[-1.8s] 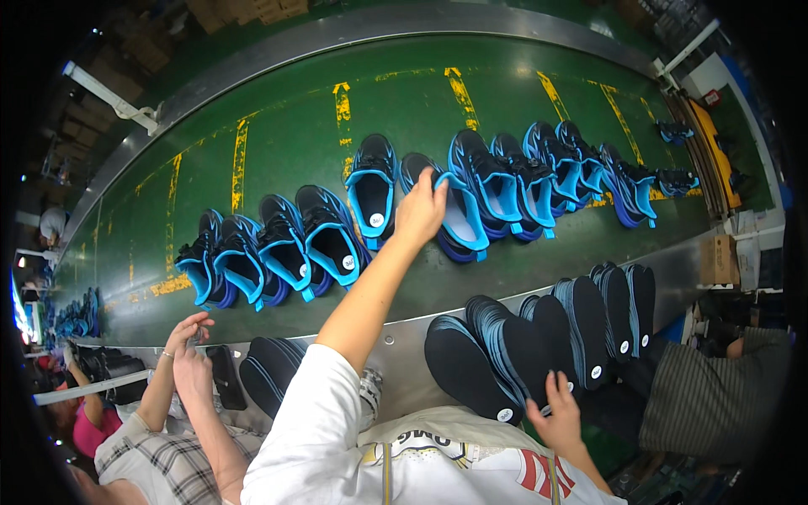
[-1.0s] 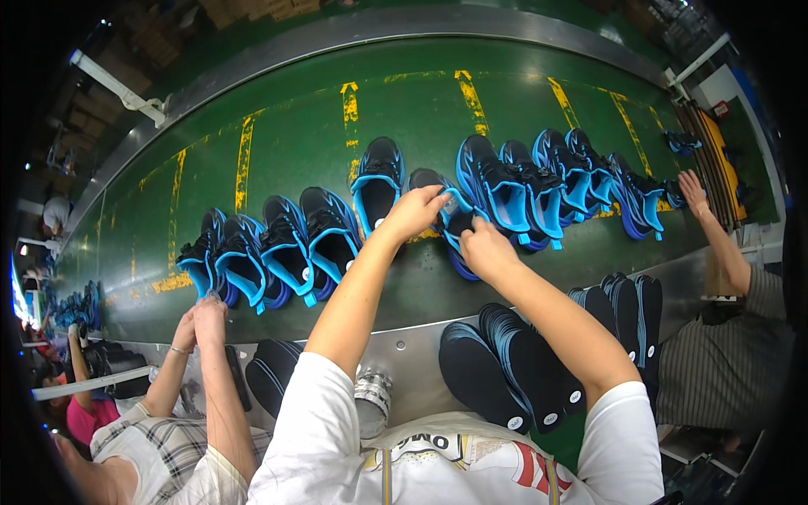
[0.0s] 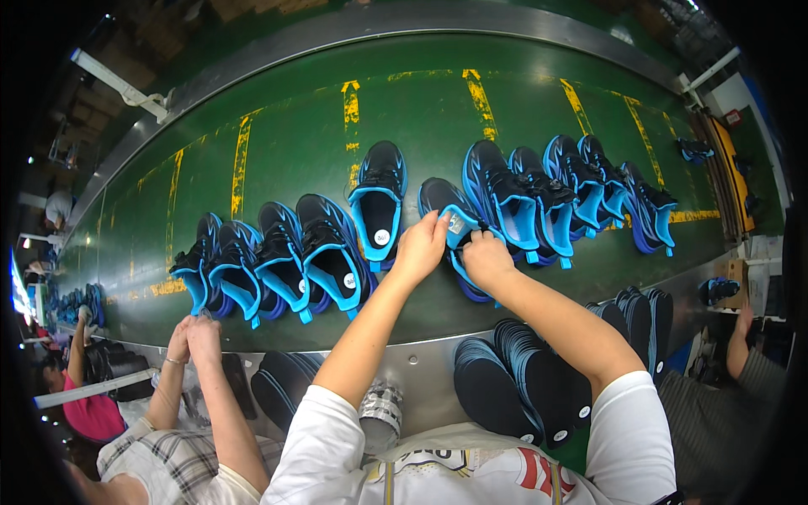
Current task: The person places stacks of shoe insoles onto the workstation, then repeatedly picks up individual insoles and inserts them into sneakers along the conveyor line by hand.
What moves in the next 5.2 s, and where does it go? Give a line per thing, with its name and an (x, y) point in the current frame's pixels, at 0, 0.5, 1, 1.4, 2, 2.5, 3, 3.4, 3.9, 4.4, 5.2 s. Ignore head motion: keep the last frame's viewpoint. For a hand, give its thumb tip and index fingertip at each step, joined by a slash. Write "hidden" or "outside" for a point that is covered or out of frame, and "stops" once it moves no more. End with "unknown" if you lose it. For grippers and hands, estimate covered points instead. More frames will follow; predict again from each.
black and blue sneaker: (460, 237) (461, 239) (460, 232) (451, 229) (460, 237) (443, 235) (437, 236) (448, 232) stops
black and blue sneaker: (502, 202) (502, 202) (502, 202) (502, 202) (502, 202) (502, 202) (502, 202) (502, 202) (496, 206) (521, 235) (526, 230)
black and blue sneaker: (544, 206) (544, 206) (544, 206) (544, 206) (544, 206) (544, 206) (544, 206) (559, 198) (585, 201) stops
black insole with blue underside: (468, 245) (471, 246) (471, 247) (471, 248) (472, 250) (453, 251) stops
black insole with blue underside: (491, 394) (491, 394) (491, 394) (491, 394) (491, 394) (491, 394) (491, 394) (491, 394) (533, 370) (557, 371) (532, 243)
left hand: (447, 217)/(438, 226) (451, 218)/(443, 217) (465, 232)/(452, 215) (462, 236)/(452, 218) (453, 228)/(451, 206) (426, 223)/(423, 211) (417, 224)/(414, 215) (429, 197)/(424, 210) (517, 200)/(505, 169) (521, 190)/(505, 208) (541, 227)/(523, 212)
right hand: (468, 257)/(473, 252) (477, 275)/(477, 264) (441, 262)/(432, 253) (429, 244)/(430, 229) (473, 295)/(488, 289) (475, 301)/(473, 285) (550, 273)/(560, 240) (567, 241)/(576, 233) (555, 414)/(568, 398) (571, 416)/(593, 391) (540, 258)/(543, 249)

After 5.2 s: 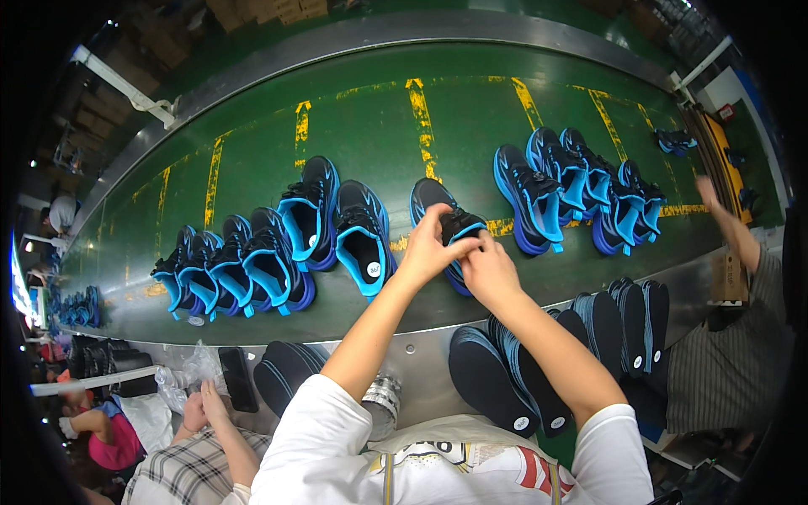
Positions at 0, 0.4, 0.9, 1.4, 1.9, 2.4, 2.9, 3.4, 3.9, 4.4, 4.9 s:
black and blue sneaker: (529, 199) (529, 199) (529, 199) (529, 199) (529, 199) (529, 199) (529, 199) (529, 199) (529, 199) (526, 205) (530, 220)
black insole with blue underside: hidden hidden hidden hidden hidden hidden (571, 365) (571, 365) (583, 361) (608, 264) (542, 222)
left hand: (463, 227)/(448, 213) (446, 198)/(442, 216) (448, 202)/(444, 214) (450, 202)/(446, 223) (458, 214)/(450, 213) (470, 233)/(457, 218) (456, 232)/(448, 219) (445, 228)/(435, 225) (436, 188)/(433, 198) (544, 183)/(530, 167) (540, 196)/(525, 206)
right hand: (468, 259)/(473, 250) (472, 265)/(474, 263) (462, 258)/(460, 253) (484, 273)/(477, 263) (462, 267)/(451, 244) (448, 258)/(444, 249) (477, 289)/(481, 279) (497, 300)/(494, 287) (580, 398)/(595, 367) (612, 260)/(610, 265) (542, 245)/(542, 237)

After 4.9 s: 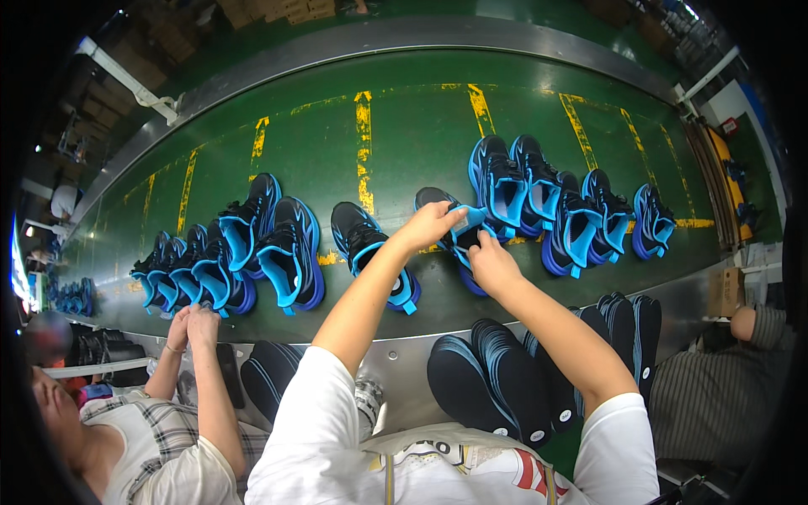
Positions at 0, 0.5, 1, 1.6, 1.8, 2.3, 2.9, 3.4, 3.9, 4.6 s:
black and blue sneaker: (461, 237) (459, 239) (455, 237) (459, 239) (455, 239) (443, 237) (444, 230) (439, 222) stops
black and blue sneaker: (499, 184) (499, 184) (499, 184) (499, 184) (499, 184) (499, 184) (499, 184) (499, 184) (492, 182) (505, 226)
black insole with blue underside: hidden hidden hidden hidden hidden (545, 375) (546, 375) (562, 376) (603, 296) (564, 246)
left hand: (465, 212)/(453, 222) (458, 210)/(442, 230) (451, 209)/(438, 224) (457, 227)/(451, 211) (456, 235)/(448, 217) (422, 238)/(423, 229) (429, 215)/(419, 216) (407, 147)/(401, 154) (519, 241)/(495, 229) (527, 219)/(506, 200)
right hand: (473, 264)/(474, 255) (480, 269)/(481, 266) (469, 258)/(472, 255) (475, 287)/(495, 283) (487, 290)/(496, 281) (465, 297)/(465, 288) (523, 418)/(531, 396) (526, 428)/(545, 408) (608, 340)/(618, 314) (584, 272)/(588, 273)

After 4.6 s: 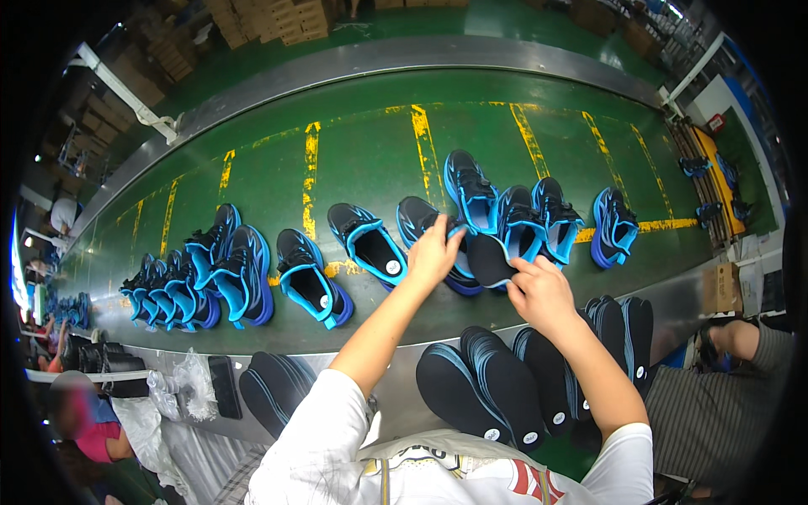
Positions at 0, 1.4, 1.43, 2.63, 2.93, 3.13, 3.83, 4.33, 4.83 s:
black and blue sneaker: (472, 196) (472, 196) (472, 196) (472, 196) (472, 196) (472, 196) (472, 196) (474, 205) (502, 248)
black and blue sneaker: (519, 227) (519, 227) (519, 227) (519, 227) (519, 227) (515, 235) (550, 215) stops
black insole with blue underside: (490, 261) (458, 255) (458, 255) (454, 270) stops
black insole with blue underside: hidden hidden hidden (556, 378) (556, 378) (556, 378) (549, 377) (604, 360) (527, 272)
left hand: (460, 235)/(440, 218) (447, 223)/(441, 236) (448, 223)/(442, 236) (444, 253)/(436, 239) (440, 247)/(430, 240) (432, 240)/(423, 233) (423, 185)/(420, 195) (483, 194)/(474, 175) (504, 216)/(485, 236)
right hand: (513, 288)/(519, 288) (461, 275)/(460, 271) (462, 275)/(460, 271) (476, 307)/(480, 299) (486, 315)/(481, 298) (503, 288)/(502, 267) (555, 402)/(568, 368) (603, 373)/(608, 358) (528, 267)/(529, 268)

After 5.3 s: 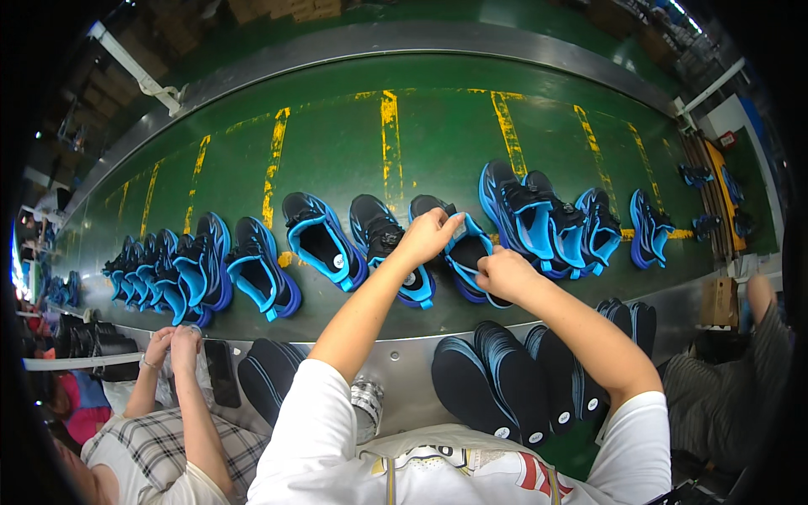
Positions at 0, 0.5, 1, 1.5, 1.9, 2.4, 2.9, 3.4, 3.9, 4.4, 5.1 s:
black and blue sneaker: (516, 213) (516, 213) (516, 213) (516, 213) (516, 213) (516, 213) (516, 213) (516, 213) (519, 218) (510, 239) (512, 235)
black insole with blue underside: (470, 254) (467, 254) (471, 256) (471, 257) (475, 255) (480, 264) (482, 274) stops
black insole with blue underside: (470, 388) (470, 388) (470, 388) (470, 388) (470, 388) (470, 388) (470, 388) (496, 374) (512, 375) (532, 262) (510, 240)
left hand: (462, 216)/(440, 230) (460, 217)/(442, 231) (465, 229)/(447, 237) (465, 230)/(447, 237) (472, 227)/(450, 232) (472, 237)/(468, 224) (462, 270)/(457, 265) (450, 225)/(446, 228) (526, 202)/(511, 189) (518, 198)/(500, 212) (519, 201)/(504, 217)
right hand: (478, 283)/(485, 273) (471, 264)/(473, 262) (474, 272)/(475, 269) (465, 273)/(473, 265) (478, 274)/(476, 267) (479, 305)/(496, 299) (503, 334)/(501, 324) (520, 396)/(528, 374) (546, 416)/(560, 390) (575, 288)/(574, 285) (525, 254)/(526, 250)

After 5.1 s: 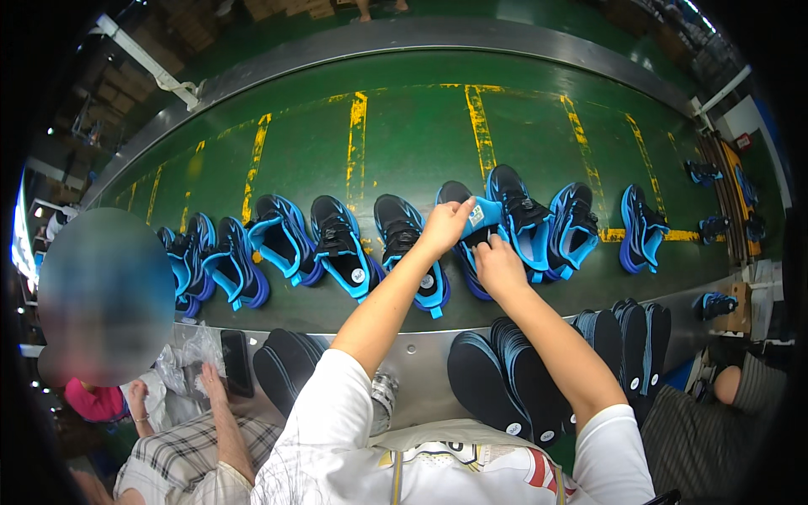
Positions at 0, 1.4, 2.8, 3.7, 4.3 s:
black insole with blue underside: (480, 242) hidden (478, 255) (468, 257) (478, 263)
left hand: (470, 202)/(460, 219) (478, 215)/(474, 219) (464, 214)/(456, 202) (458, 223)/(451, 219) (465, 232)/(458, 236)
right hand: (479, 258)/(482, 254) (478, 260)/(477, 255) (472, 299)/(482, 273) (472, 305)/(473, 282) (559, 267)/(569, 258)

